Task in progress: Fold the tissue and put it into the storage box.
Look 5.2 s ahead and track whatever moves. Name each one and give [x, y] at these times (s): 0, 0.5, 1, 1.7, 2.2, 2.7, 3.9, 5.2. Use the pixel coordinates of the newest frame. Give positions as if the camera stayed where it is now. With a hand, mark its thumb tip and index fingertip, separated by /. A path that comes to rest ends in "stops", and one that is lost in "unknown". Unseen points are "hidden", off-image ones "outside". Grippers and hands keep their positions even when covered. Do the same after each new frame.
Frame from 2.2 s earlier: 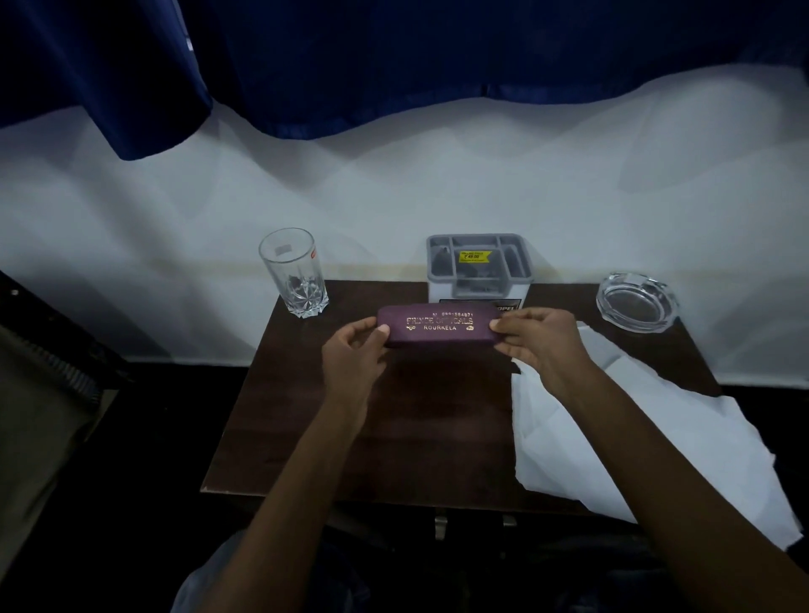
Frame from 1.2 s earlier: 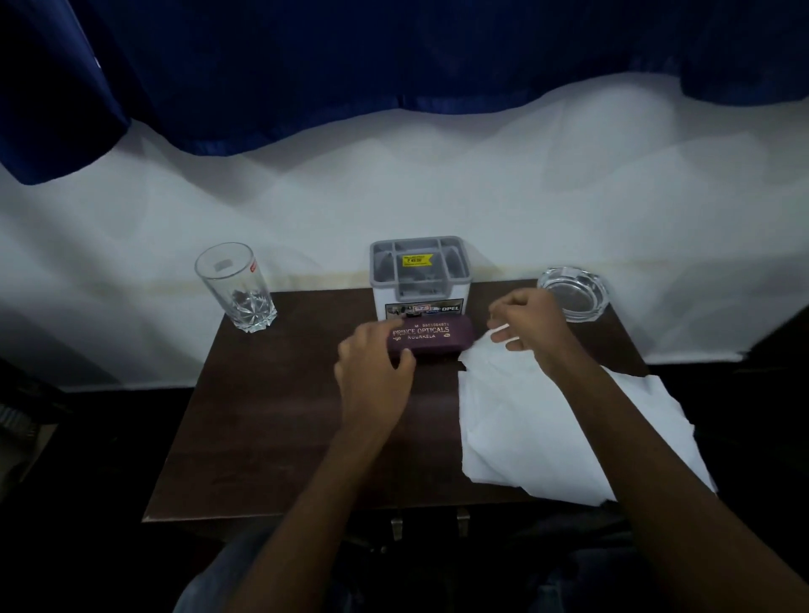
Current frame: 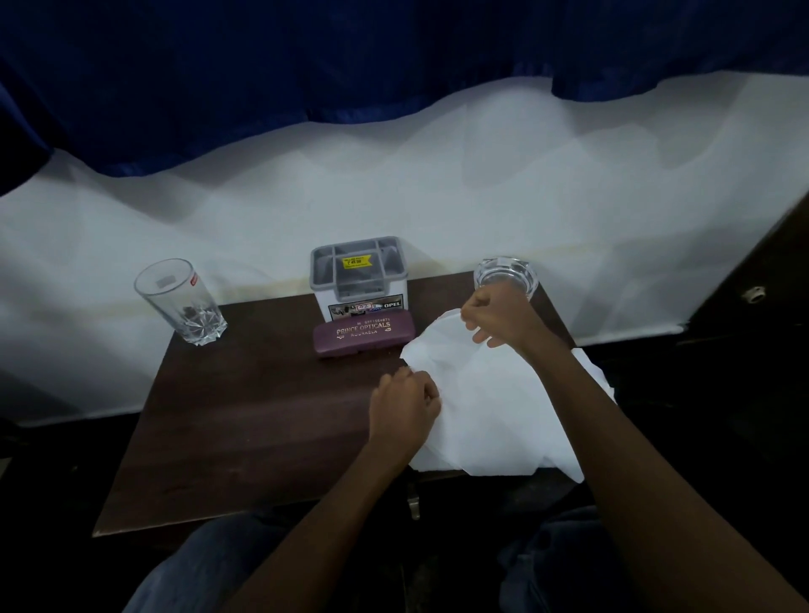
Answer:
white tissue: [499, 392] [490, 391] [381, 296] [340, 319] [344, 319] [339, 325] [360, 327] [390, 259]
left hand: [433, 391]/[433, 385] [431, 378]/[433, 380] [331, 301]/[354, 283] [298, 303]/[298, 306] [304, 311]/[303, 297] [301, 304]/[295, 310] [301, 311]/[289, 284] [294, 291]/[299, 289]
right hand: [467, 311]/[463, 318] [467, 312]/[464, 319] [464, 277]/[461, 296] [385, 300]/[383, 302] [387, 303]/[388, 306] [386, 298]/[385, 296] [398, 306]/[401, 276] [424, 263]/[430, 249]

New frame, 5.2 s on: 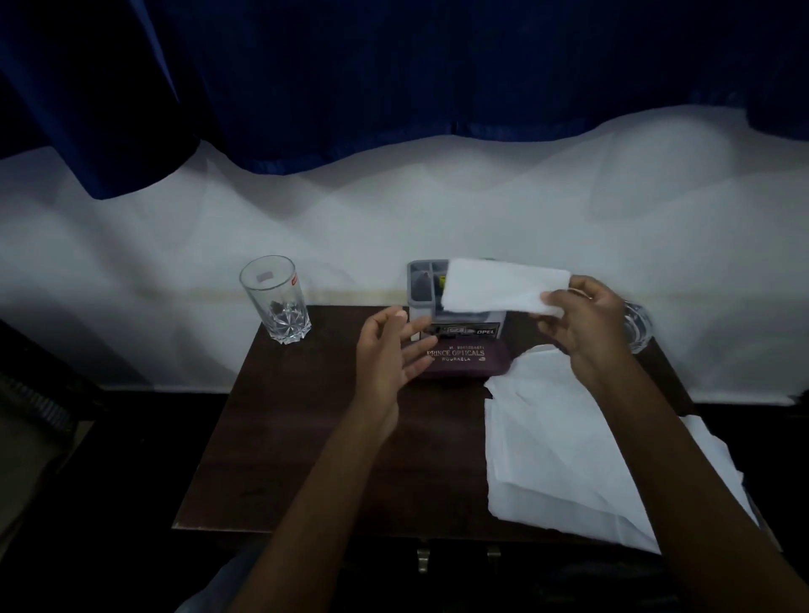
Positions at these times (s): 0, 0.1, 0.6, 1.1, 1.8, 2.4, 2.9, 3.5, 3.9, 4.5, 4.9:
white tissue: [506, 287] [525, 273] [544, 260] [510, 268] stops
white tissue: [579, 423] [579, 423] [579, 423] [579, 423] [579, 423] [579, 423] [579, 423] [636, 456] [693, 472] [529, 384] [464, 370]
left hand: [402, 308]/[406, 306] [412, 308]/[416, 304] [425, 324]/[435, 317] [428, 331]/[441, 321] [429, 336]/[444, 326] [426, 337]/[441, 328] [493, 374]/[505, 372] [500, 443]/[498, 423] [502, 429]/[488, 414] [480, 352]/[484, 346] [426, 332]/[429, 334]
right hand: [541, 296]/[550, 282] [559, 280]/[568, 266] [579, 252]/[584, 236] [544, 261]/[537, 257] [503, 282]/[507, 300] [513, 274]/[516, 279] [537, 380]/[537, 386] [519, 414]/[531, 410] [556, 368]/[569, 367] [559, 291]/[540, 293] [496, 337]/[496, 309]

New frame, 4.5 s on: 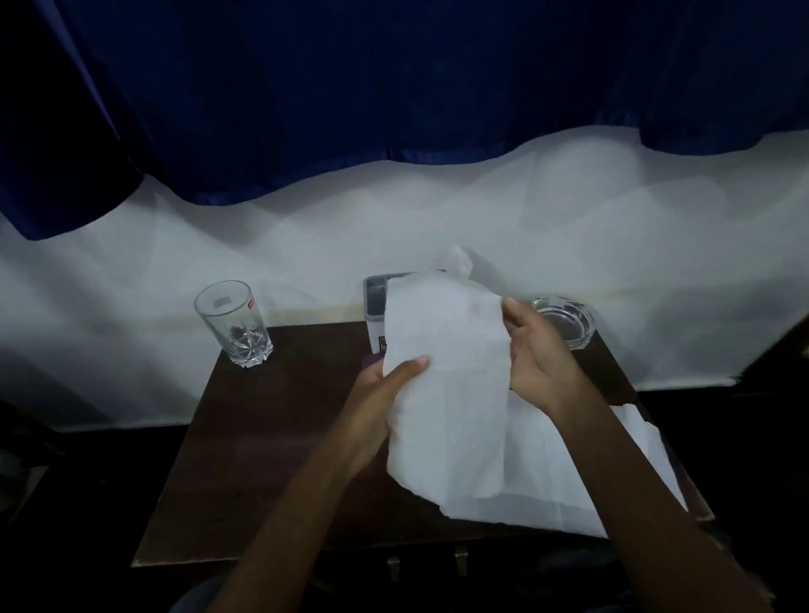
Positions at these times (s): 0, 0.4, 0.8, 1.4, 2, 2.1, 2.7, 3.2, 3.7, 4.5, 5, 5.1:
white tissue: [447, 386] [403, 382] [403, 377] [410, 369] [420, 378] [421, 361] [422, 354] [420, 357] [416, 361] [395, 338] [384, 289] [391, 274]
left hand: [427, 360]/[434, 354] [379, 345]/[384, 347] [367, 343]/[356, 332] [374, 343]/[382, 335] [371, 336]/[409, 360] [349, 322]/[392, 333] [394, 366]/[391, 341] [383, 353]/[385, 349] [370, 340]/[377, 343] [363, 349]/[338, 329] [318, 329]/[311, 320] [316, 333]/[316, 322]
right hand: [497, 297]/[479, 300] [445, 344]/[444, 317] [445, 349]/[445, 341] [463, 336]/[460, 335] [445, 335]/[447, 334] [451, 318]/[454, 319] [456, 330]/[448, 307] [456, 328]/[454, 323] [454, 320]/[451, 322] [444, 323]/[447, 321] [419, 293]/[423, 285] [422, 282]/[427, 275]

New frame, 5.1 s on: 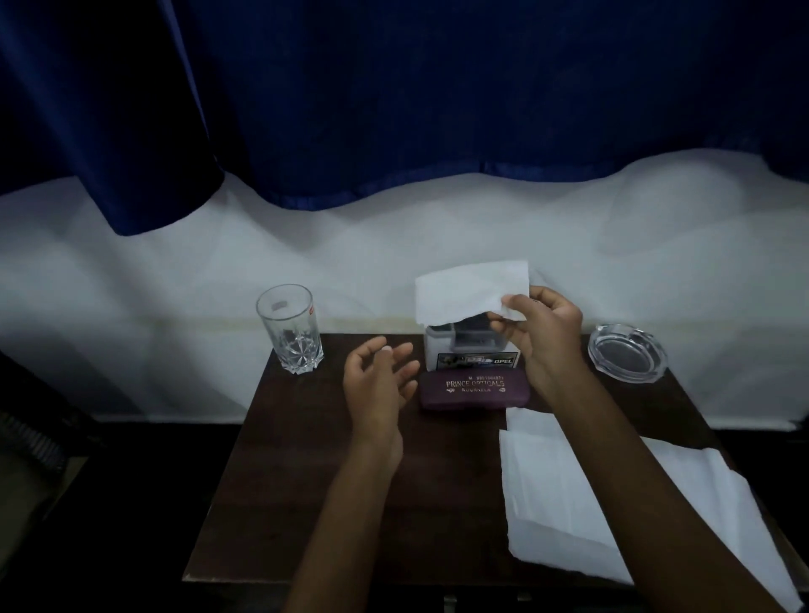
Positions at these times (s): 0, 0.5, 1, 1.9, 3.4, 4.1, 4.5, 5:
white tissue: [473, 291] [470, 290] [451, 293] [447, 296] [417, 315] stops
white tissue: [592, 483] [592, 483] [592, 483] [592, 483] [592, 483] [577, 492] [597, 476] [551, 417]
left hand: [388, 347]/[387, 335] [401, 353]/[414, 345] [408, 359]/[423, 348] [406, 359]/[420, 348] [498, 457]/[491, 435] [481, 481]/[489, 429] [478, 434]/[474, 407] [456, 364]/[512, 411]
right hand: [501, 301]/[509, 295] [491, 282]/[497, 276] [455, 293]/[468, 303] [473, 298]/[459, 291] [566, 446]/[558, 455] [563, 422]/[557, 421] [572, 404]/[578, 403] [574, 327]/[583, 333]

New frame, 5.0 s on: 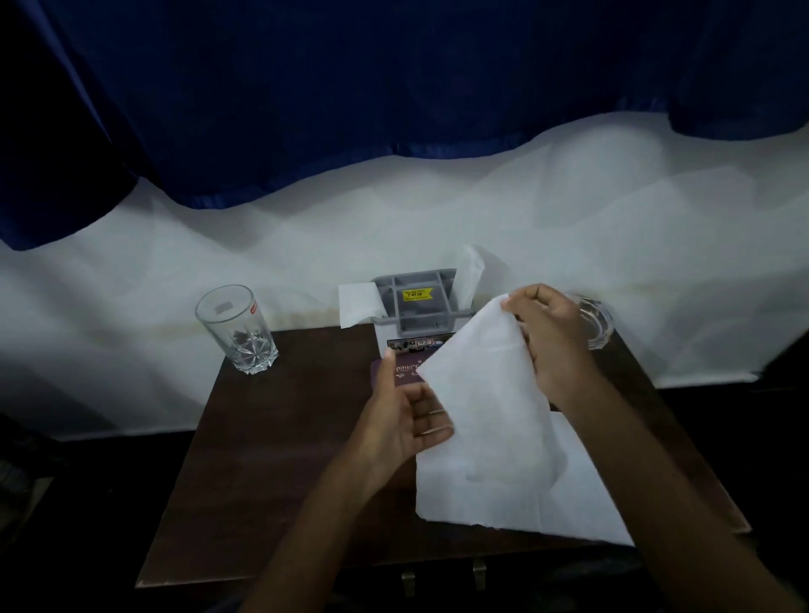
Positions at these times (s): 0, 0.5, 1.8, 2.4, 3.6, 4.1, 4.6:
white tissue: [493, 392] [449, 386] [443, 382] [436, 375] [440, 350] [445, 353] [448, 357]
left hand: [393, 349]/[455, 390] [404, 369]/[405, 374] [395, 370]/[393, 357] [389, 341]/[390, 340] [412, 383]/[411, 328] [391, 353]/[397, 334] [386, 361]/[398, 348]
right hand: [504, 301]/[509, 307] [483, 321]/[485, 327] [454, 352]/[454, 342] [460, 332]/[464, 325] [466, 340]/[460, 322] [475, 331]/[460, 315] [475, 329]/[462, 326]

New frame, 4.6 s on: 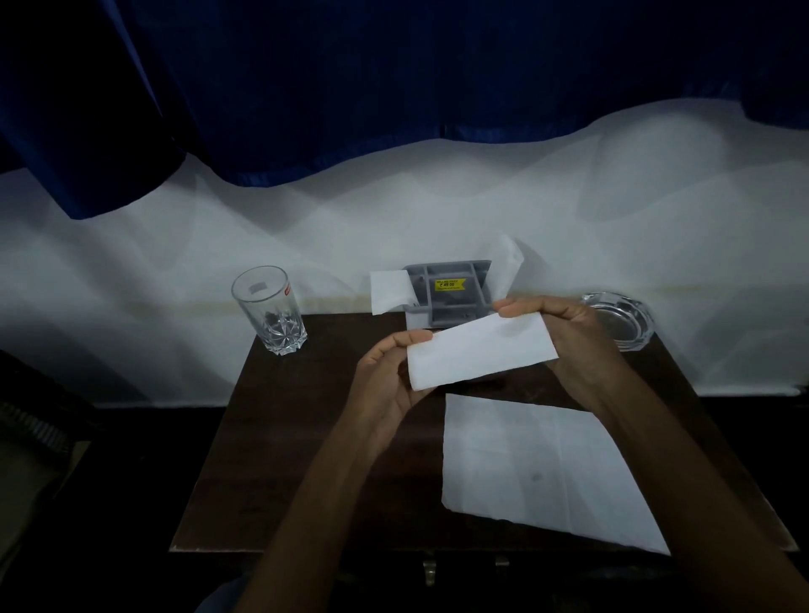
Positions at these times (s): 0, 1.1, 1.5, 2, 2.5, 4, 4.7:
white tissue: [482, 349] [463, 339] [459, 326] [468, 226] [446, 245] [445, 256] [445, 256]
white tissue: [550, 466] [550, 466] [550, 466] [550, 466] [550, 466] [572, 470] [503, 423]
left hand: [419, 348]/[434, 337] [445, 354]/[426, 333] [418, 336]/[411, 321] [402, 335]/[401, 322] [408, 346]/[413, 338] [456, 436]/[444, 384] [426, 348]/[468, 379]
right hand: [513, 322]/[503, 317] [502, 319]/[494, 302] [482, 323]/[488, 310] [489, 224]/[490, 208] [457, 236]/[454, 217] [525, 405]/[514, 405] [533, 322]/[541, 327]

